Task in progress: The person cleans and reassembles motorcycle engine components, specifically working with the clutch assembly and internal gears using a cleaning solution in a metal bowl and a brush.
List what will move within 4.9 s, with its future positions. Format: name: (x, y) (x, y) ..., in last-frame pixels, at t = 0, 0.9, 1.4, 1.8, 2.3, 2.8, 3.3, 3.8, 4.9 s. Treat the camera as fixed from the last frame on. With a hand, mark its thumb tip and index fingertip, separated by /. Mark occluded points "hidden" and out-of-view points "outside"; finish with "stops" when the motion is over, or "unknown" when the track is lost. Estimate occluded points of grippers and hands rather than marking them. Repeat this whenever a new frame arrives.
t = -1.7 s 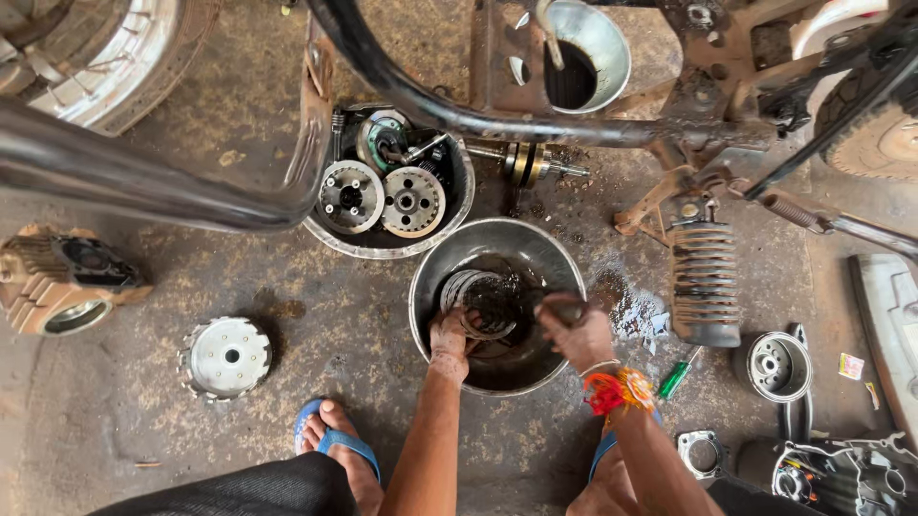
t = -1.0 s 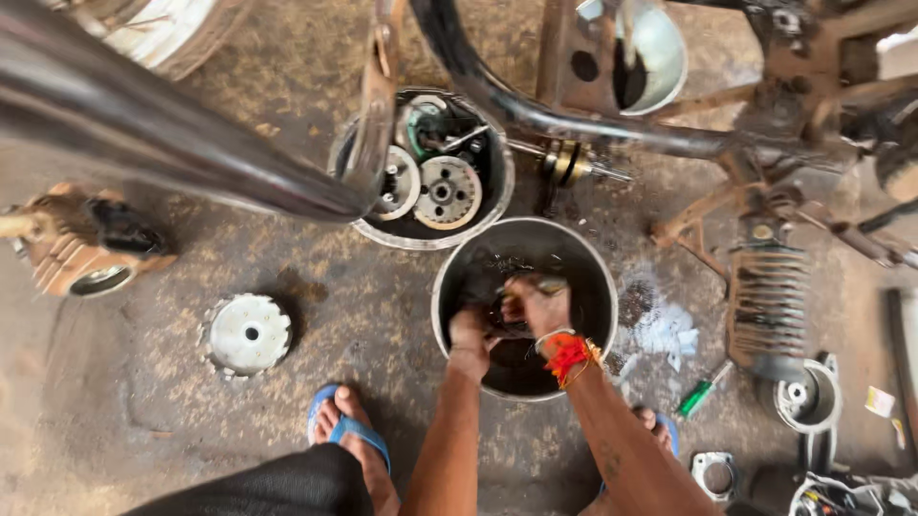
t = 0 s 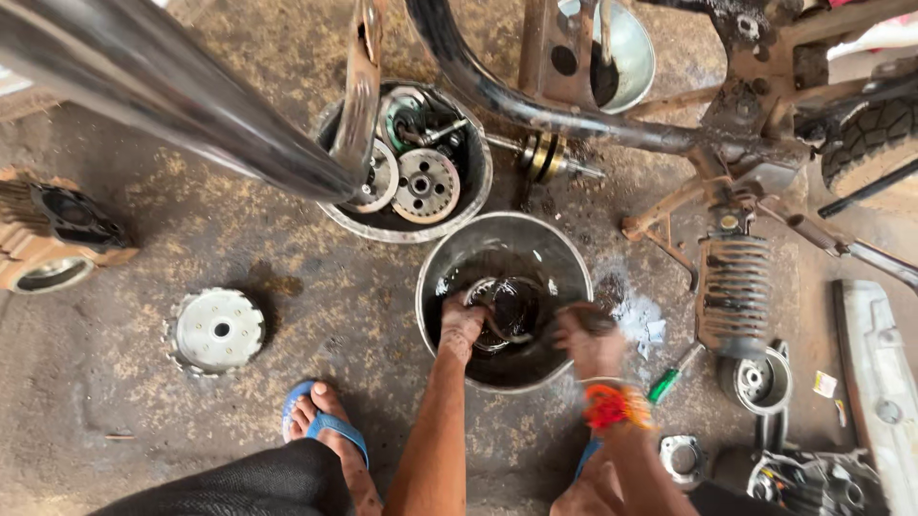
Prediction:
stack of toothed clutch plate rings: (501, 312) hidden hidden (488, 300) (494, 314) (490, 302) (511, 278) (621, 294) (658, 300)
wooden-handled cleaning brush: (577, 321) (601, 321) (603, 319) (554, 327) (538, 280) (577, 308) (626, 354) (666, 410) (666, 410)
grey rubber fuel hose: (869, 188) (869, 188) (869, 188) (869, 188) (869, 188) (869, 188) (869, 188) outside outside
left hand: (489, 308)/(487, 292) (510, 314)/(501, 269) (537, 328)/(509, 329) (471, 280)/(478, 283) (475, 300)/(475, 284) (473, 296)/(460, 276) (524, 278)/(511, 258) (641, 261)/(647, 253) (727, 258)/(719, 274)
right hand: (560, 310)/(563, 306) (589, 310)/(584, 306) (590, 309)/(586, 308) (541, 331)/(549, 319) (536, 275)/(533, 276) (553, 315)/(554, 316) (647, 333)/(660, 334) outside/(903, 210) unknown

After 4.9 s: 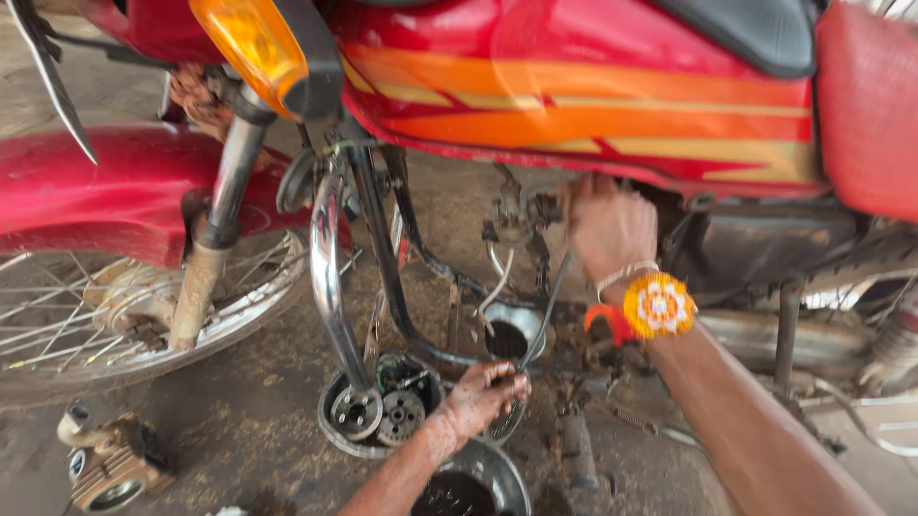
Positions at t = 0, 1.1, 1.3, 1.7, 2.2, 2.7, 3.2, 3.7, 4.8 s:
stack of toothed clutch plate rings: (502, 409) (523, 415) (527, 410) (522, 385) (538, 369) (534, 395) (540, 390) (520, 397) (510, 393)
grey rubber fuel hose: (554, 294) (594, 262) (595, 259) (606, 259) (598, 271) (607, 265) (598, 267) (575, 295) (601, 319)
left hand: (525, 381)/(527, 391) (511, 386)/(517, 389) (506, 381)/(516, 383) (491, 359)/(500, 363) (515, 353)/(520, 347) (533, 375)/(538, 373) (549, 377)/(554, 374) (538, 383)/(545, 376) (517, 398)/(520, 375)
right hand: (552, 198)/(580, 197) (565, 350)/(559, 351) (569, 353)/(563, 355) (591, 354)/(583, 354) (574, 356)/(566, 358) (576, 346)/(571, 348) (569, 354)/(565, 349) (599, 217)/(608, 212) (628, 315)/(632, 318)

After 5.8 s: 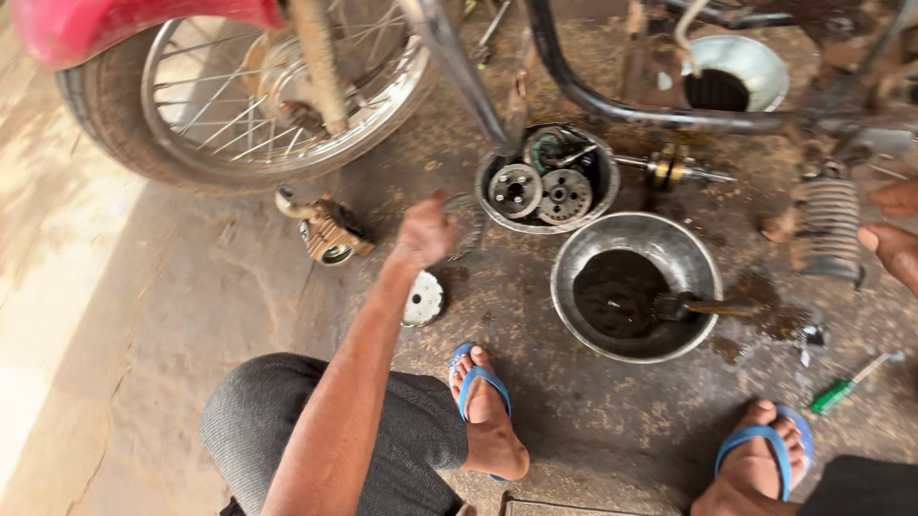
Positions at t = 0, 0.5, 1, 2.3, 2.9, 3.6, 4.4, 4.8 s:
stack of toothed clutch plate rings: (456, 226) (351, 292) (400, 294) (412, 276) stops
wooden-handled cleaning brush: (703, 307) (703, 307) (703, 307) (703, 307) (682, 307) (620, 299) (658, 287) (634, 294)
round metal clutch hub: (564, 196) (564, 196) (564, 196) (571, 165) (600, 265) (595, 287) (589, 277) (594, 271)
left hand: (449, 217)/(446, 202) (334, 303)/(322, 302) (391, 309)/(378, 310) (585, 185)/(561, 154) (570, 231)/(599, 243) (577, 254)/(594, 273) (581, 248)/(589, 263) (580, 244)/(586, 260)
right hand: (821, 211)/(831, 201) (720, 217)/(728, 208) (713, 226)/(721, 211) (763, 382)/(759, 360) (691, 296)/(711, 292) (619, 268)/(613, 274) (642, 287)/(651, 280) (618, 277)/(617, 277)

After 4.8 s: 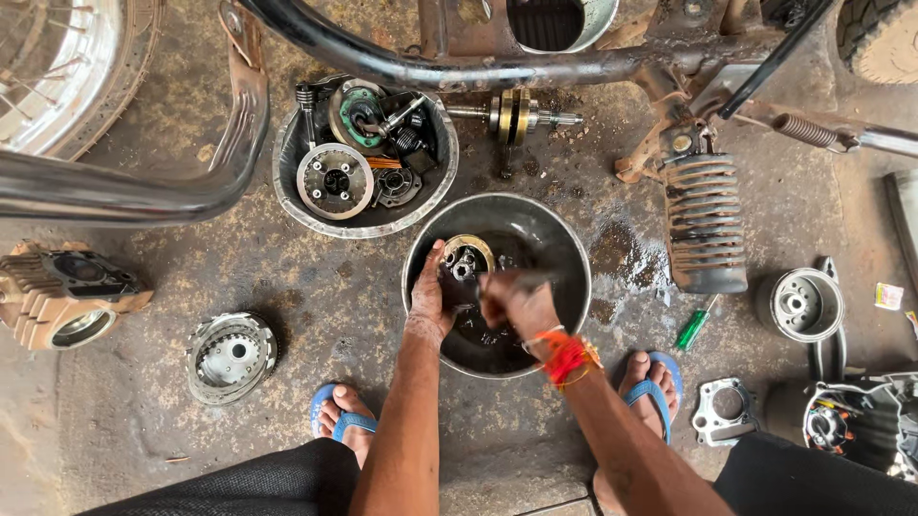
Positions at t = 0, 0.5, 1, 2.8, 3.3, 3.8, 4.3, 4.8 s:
wooden-handled cleaning brush: (514, 282) (510, 276) (522, 278) hidden (516, 256) (509, 250) (536, 255) (476, 272)
round metal clutch hub: (465, 268) (467, 270) (466, 282) (497, 250) (473, 286) (478, 288) (475, 288) (473, 272)
left hand: (441, 246)/(452, 252) (441, 246)/(454, 258) (442, 248)/(462, 256) (450, 299)/(438, 290) (468, 280)/(441, 261) (470, 283)/(444, 263) (465, 272)/(442, 263) (442, 275)/(460, 265)
right hand: (494, 283)/(493, 280) (496, 295)/(498, 286) (518, 282)/(519, 274) unknown

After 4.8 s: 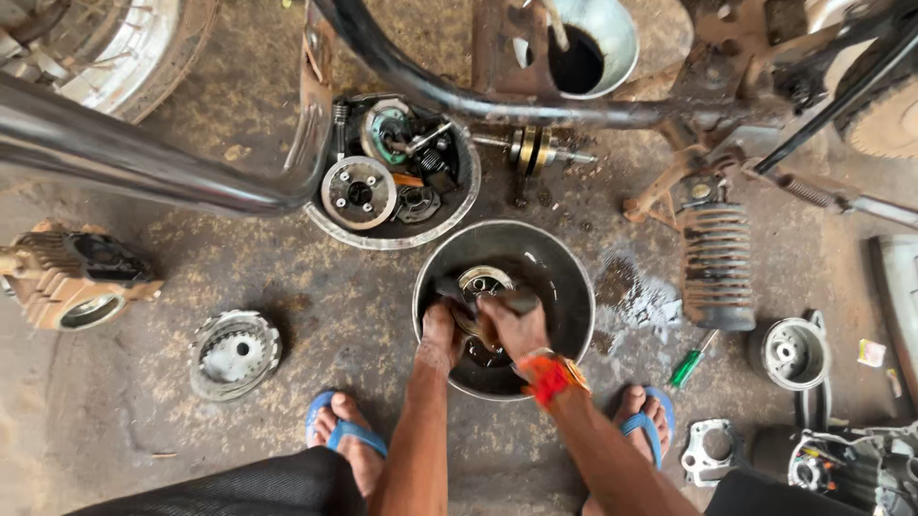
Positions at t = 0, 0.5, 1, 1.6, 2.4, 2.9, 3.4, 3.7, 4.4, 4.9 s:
wooden-handled cleaning brush: (488, 298) (515, 318) (541, 336) (541, 295) (527, 308) (532, 307) (577, 320) (550, 304) (514, 296) (522, 304)
round metal clutch hub: (483, 298) (513, 301) (488, 295) (488, 320) (489, 315) (492, 316) (493, 298) stops
left hand: (450, 299)/(468, 291) (407, 334)/(408, 325) (482, 292)/(495, 284) (471, 307)/(463, 298) (468, 304)/(466, 300) (466, 303)/(469, 307) (473, 294)/(464, 281) (475, 307)/(466, 294) stops
right hand: (491, 305)/(495, 302) (542, 314)/(542, 320) (531, 338)/(535, 335) (530, 291)/(531, 293) (508, 307)/(511, 300) (511, 304)/(513, 297) (556, 316)/(561, 307) (537, 308)/(536, 310) (507, 305)/(515, 305) (503, 309)/(511, 316)

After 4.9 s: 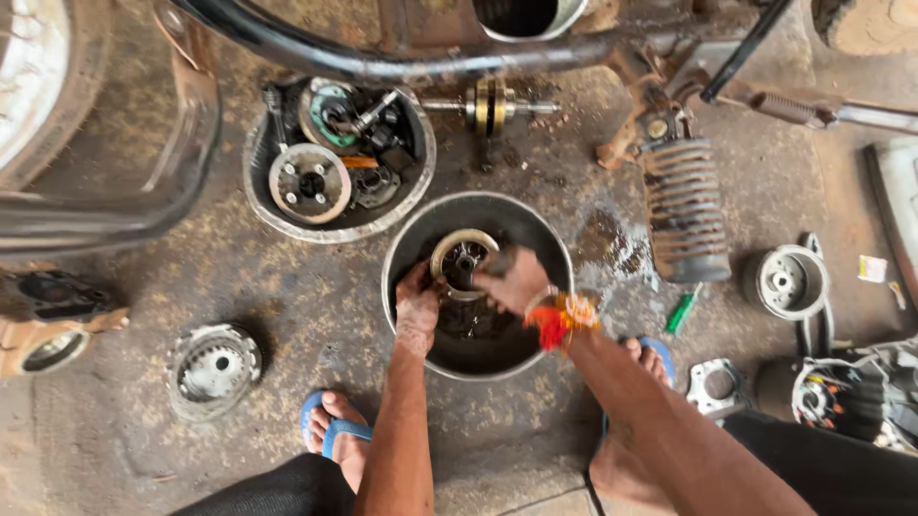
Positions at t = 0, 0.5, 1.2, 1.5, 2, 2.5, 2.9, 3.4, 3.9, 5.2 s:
wooden-handled cleaning brush: (491, 267) (486, 269) (486, 267) (479, 269) (488, 272) (495, 270) (504, 278) (495, 289) (495, 286) (491, 250)
round metal clutch hub: (465, 264) (465, 261) (463, 259) (466, 263) (464, 264) (463, 266) (472, 265) (472, 270) (475, 263) (453, 279)
left hand: (441, 280)/(442, 264) (442, 278)/(438, 261) (437, 272)/(436, 257) (442, 278)/(440, 256) (438, 271)/(438, 256) (442, 270)/(440, 254) (447, 265)/(442, 250) (450, 264)/(443, 249) (451, 262)/(443, 249) (442, 251)/(436, 248)
right hand: (470, 275)/(481, 281) (465, 272)/(468, 271) (475, 275)/(476, 269) (465, 279)/(472, 271) (472, 279)/(484, 276) (479, 272)/(487, 268) (492, 282)/(492, 280) (488, 290)/(488, 281) (489, 293)/(487, 281) (484, 267)/(484, 266)

